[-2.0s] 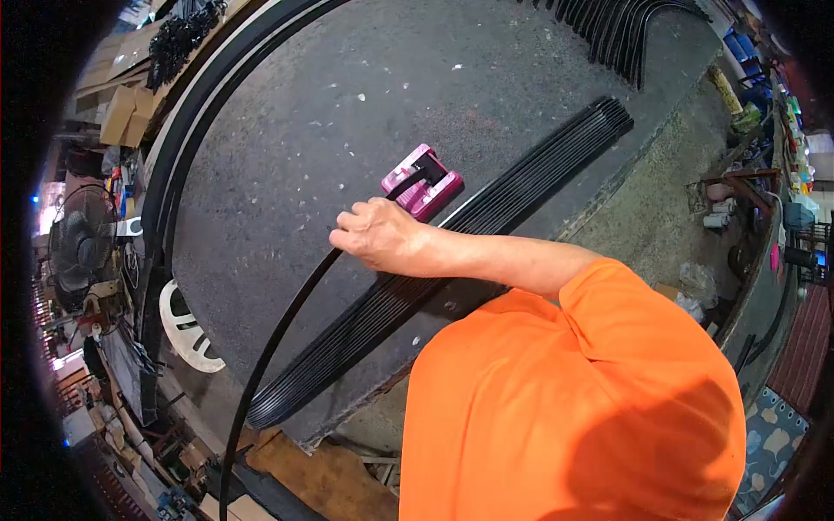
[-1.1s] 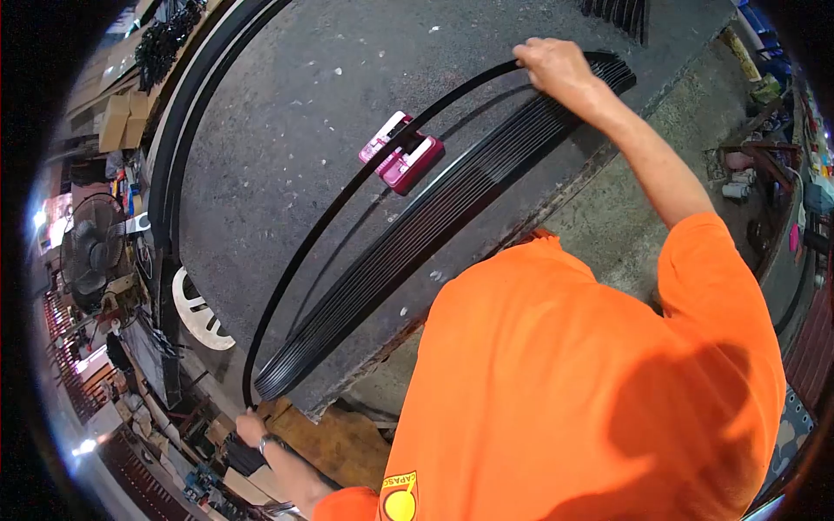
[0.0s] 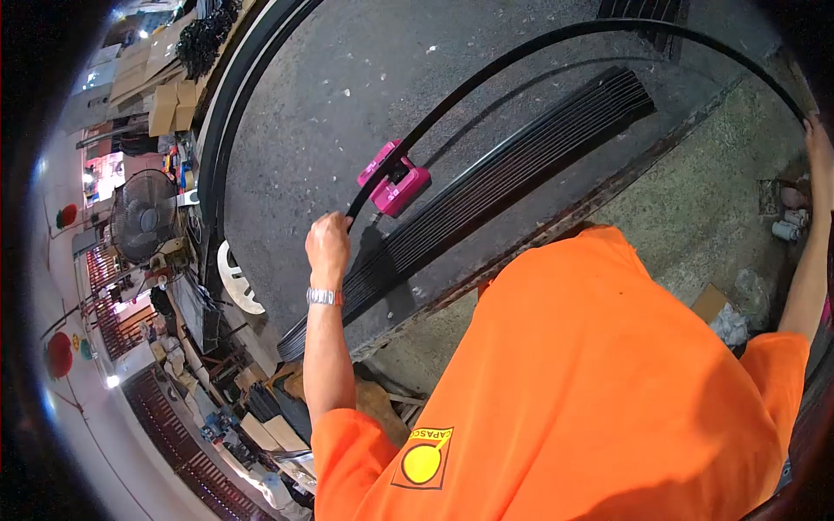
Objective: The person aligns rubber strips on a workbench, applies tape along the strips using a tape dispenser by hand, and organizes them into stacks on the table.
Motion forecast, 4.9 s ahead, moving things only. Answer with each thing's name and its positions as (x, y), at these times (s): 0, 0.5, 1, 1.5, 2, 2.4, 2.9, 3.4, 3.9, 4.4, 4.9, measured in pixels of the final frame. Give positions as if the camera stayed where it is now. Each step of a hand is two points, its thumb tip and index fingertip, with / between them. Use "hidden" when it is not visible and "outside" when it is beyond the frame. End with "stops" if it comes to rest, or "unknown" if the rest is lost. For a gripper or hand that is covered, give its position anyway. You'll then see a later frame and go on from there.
long black rubber strip: (573, 31) (575, 45) (575, 64) (576, 89) (377, 88) (335, 123) (361, 98) stops

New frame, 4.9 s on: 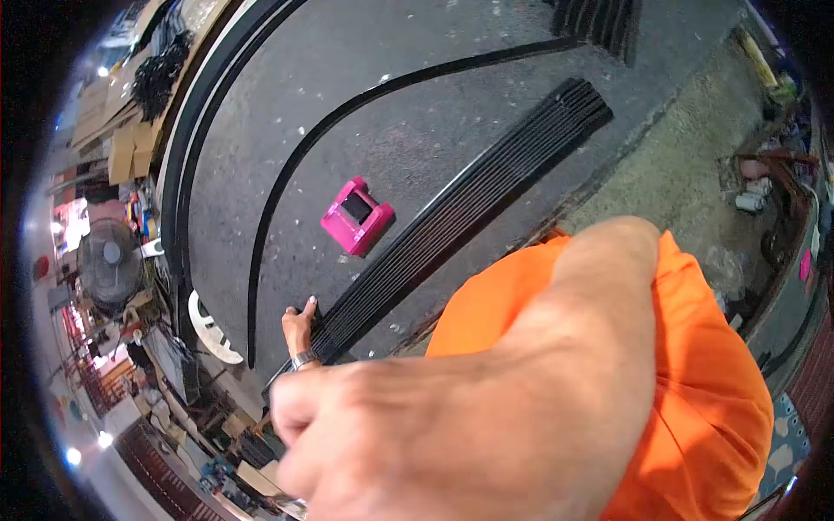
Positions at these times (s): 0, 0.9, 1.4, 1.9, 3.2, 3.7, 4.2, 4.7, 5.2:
long black rubber strip: (326, 124) (326, 124) (326, 124) (326, 124) (326, 124) (326, 124) (326, 124) (326, 124) (306, 152)
left hand: (312, 299)/(303, 317) (315, 301)/(301, 316) (314, 301)/(300, 313) (315, 299)/(290, 312) (262, 372)/(250, 372) (264, 371)/(258, 373) (280, 358)/(278, 365) (254, 322)/(232, 312) (245, 324)/(233, 305)
right hand: outside (483, 126)/(483, 115) (484, 124)/(484, 113) (481, 122)/(480, 113) (322, 307)/(311, 290) (317, 315)/(305, 298) (316, 329)/(313, 320) (474, 112)/(451, 77) (494, 53)/(470, 39)

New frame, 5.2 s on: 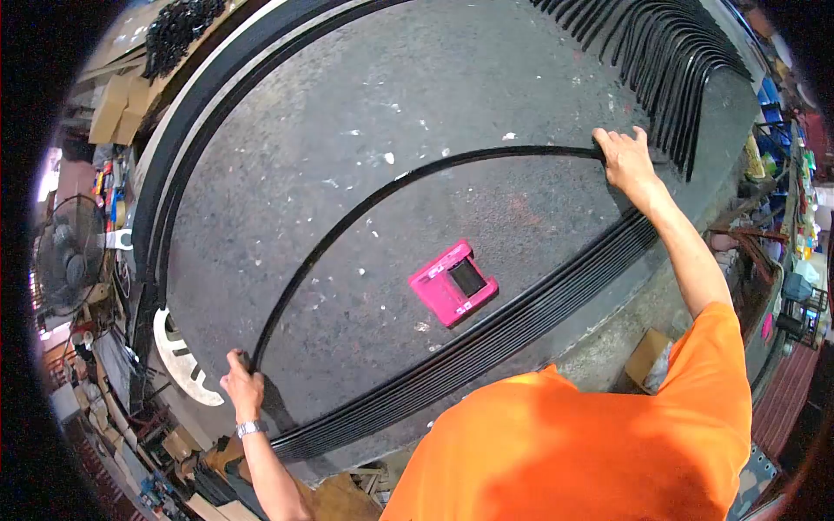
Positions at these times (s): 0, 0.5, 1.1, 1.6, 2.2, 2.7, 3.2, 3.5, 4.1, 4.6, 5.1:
long black rubber strip: (391, 186) (439, 227) (406, 287) (378, 305) (344, 317) (393, 309) (326, 154) (306, 112) (278, 84) stops
left hand: (251, 377)/(236, 351) (180, 421)/(168, 412) (209, 456)/(201, 455) (215, 462)/(207, 459) (204, 474)/(200, 471) (196, 453)/(191, 445) (186, 370)/(178, 367) (178, 319)/(170, 317) (171, 266)/(163, 263) (196, 248)/(181, 242) (227, 253)/(212, 246)
right hand: (615, 154)/(600, 132) (664, 174)/(662, 152) (714, 222)/(721, 186) (717, 208)/(718, 174) (725, 205)/(726, 175) (725, 201)/(729, 165) (610, 77)/(590, 48) (495, 26)/(477, 8) outside (428, 21)/(440, 15) (450, 9)/(466, 3)

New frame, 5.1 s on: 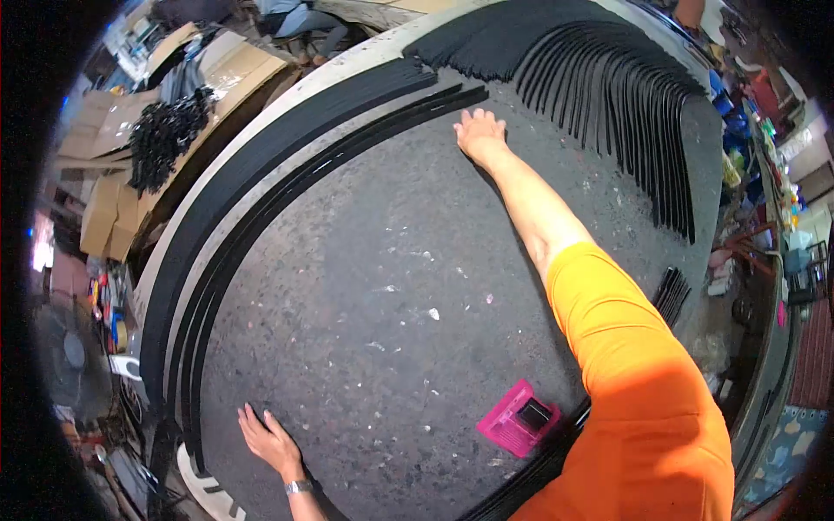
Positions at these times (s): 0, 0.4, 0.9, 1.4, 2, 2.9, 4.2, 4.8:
long black rubber strip: (280, 201) (280, 201) (280, 201) (280, 201) (280, 201) (280, 201) (194, 327) (252, 194)
long black rubber strip: (274, 195) (274, 195) (274, 195) (274, 195) (256, 217) (256, 217) (244, 202) (244, 202)
left hand: (266, 415)/(245, 407) (265, 417)/(244, 409) (264, 420)/(242, 414) (239, 452)/(221, 443) (187, 442)/(168, 418) (171, 424)/(151, 403) (196, 448)/(177, 436) outside
right hand: (455, 127)/(467, 115) (457, 188)/(472, 169) (380, 379)/(393, 344) (359, 432)/(376, 390) (358, 433)/(377, 392) (360, 431)/(378, 389) (360, 431)/(379, 391) (357, 442)/(377, 409)

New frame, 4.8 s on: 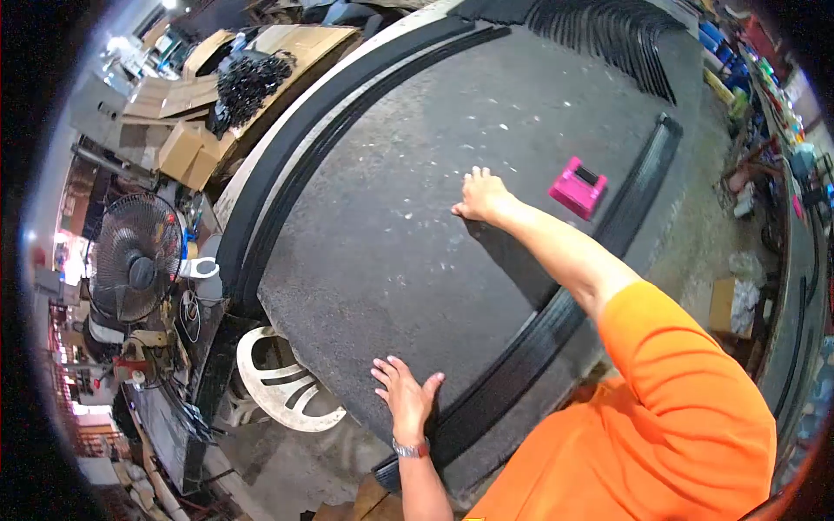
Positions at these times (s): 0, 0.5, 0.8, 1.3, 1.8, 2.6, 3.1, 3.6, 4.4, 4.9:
left hand: (442, 378)/(389, 360) (437, 379)/(394, 367) (493, 369)/(463, 364) (700, 296)/(700, 281) (709, 250)/(708, 237) (723, 104)/(714, 89) unknown
right hand: (455, 214)/(470, 187) (560, 315)/(554, 298) (711, 276)/(708, 268) unknown

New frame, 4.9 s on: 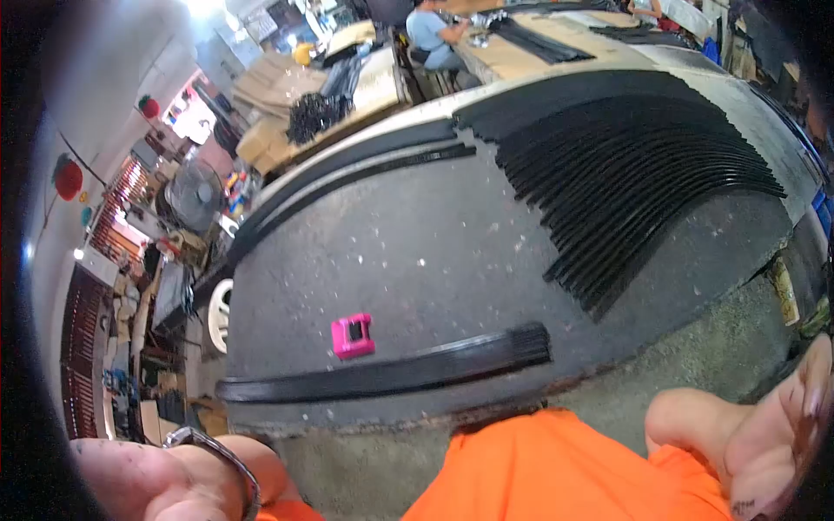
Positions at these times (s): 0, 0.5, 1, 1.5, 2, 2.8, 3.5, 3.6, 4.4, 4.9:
long black rubber strip: hidden hidden hidden hidden hidden (360, 367) (334, 365) (315, 363) (305, 355) (344, 341)
right hand: (756, 456)/(750, 447) (725, 464)/(722, 467) (331, 416)/(308, 406) (435, 373)/(436, 357) (430, 359)/(441, 343) (453, 354)/(456, 340) (429, 353)/(423, 348) (388, 360)/(380, 354) (319, 353)/(319, 351) (370, 340)/(367, 336)

